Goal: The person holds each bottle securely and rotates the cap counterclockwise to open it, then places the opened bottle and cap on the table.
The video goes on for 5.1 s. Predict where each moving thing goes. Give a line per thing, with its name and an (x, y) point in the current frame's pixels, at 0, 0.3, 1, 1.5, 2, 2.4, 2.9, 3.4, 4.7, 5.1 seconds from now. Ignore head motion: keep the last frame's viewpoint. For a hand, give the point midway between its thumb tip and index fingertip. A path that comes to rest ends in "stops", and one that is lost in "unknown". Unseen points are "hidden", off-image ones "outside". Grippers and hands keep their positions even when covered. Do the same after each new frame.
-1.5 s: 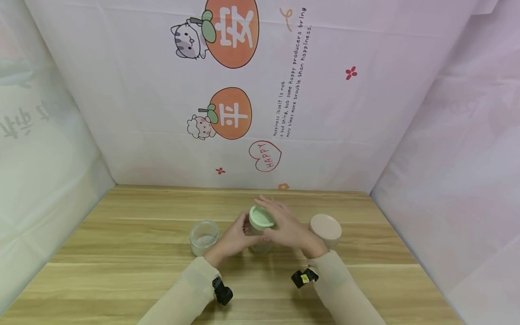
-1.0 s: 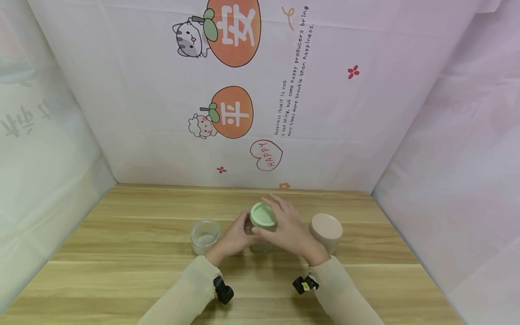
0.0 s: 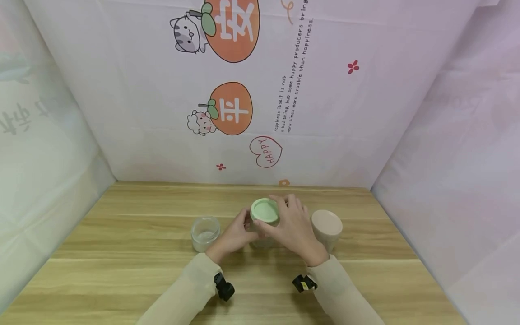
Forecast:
green jar lid: (265, 211) (265, 212) (263, 212) (263, 212) (264, 212) (264, 211) (266, 209) (271, 207) (281, 215) (284, 230)
right hand: (267, 210) (269, 211) (267, 212) (261, 209) (266, 211) (268, 210) (270, 208) (274, 206) (282, 211) (285, 226)

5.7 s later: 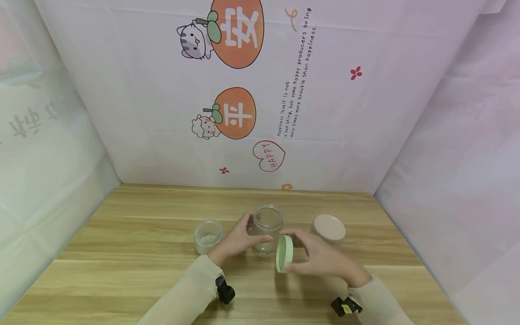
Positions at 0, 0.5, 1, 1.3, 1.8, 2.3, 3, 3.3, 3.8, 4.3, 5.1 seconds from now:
green jar lid: (284, 254) (277, 267) (271, 278) (270, 280) (269, 281) (274, 280) stops
left hand: (270, 225) (270, 224) (270, 225) (270, 224) (270, 224) (270, 221) (278, 214) (286, 212) (308, 218) (323, 226) (324, 235)
right hand: (287, 250) (279, 263) (277, 274) (276, 276) (276, 278) (284, 263) (307, 240) (316, 234) (330, 231) (336, 226) (336, 226)

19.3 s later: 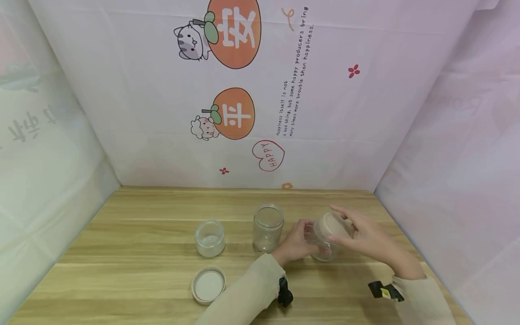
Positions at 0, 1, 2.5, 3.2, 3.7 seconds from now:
pinkish-beige jar lid: (336, 227) (347, 246) (339, 284) stops
right hand: (334, 222) (347, 241) (342, 284) (340, 278) (345, 261)

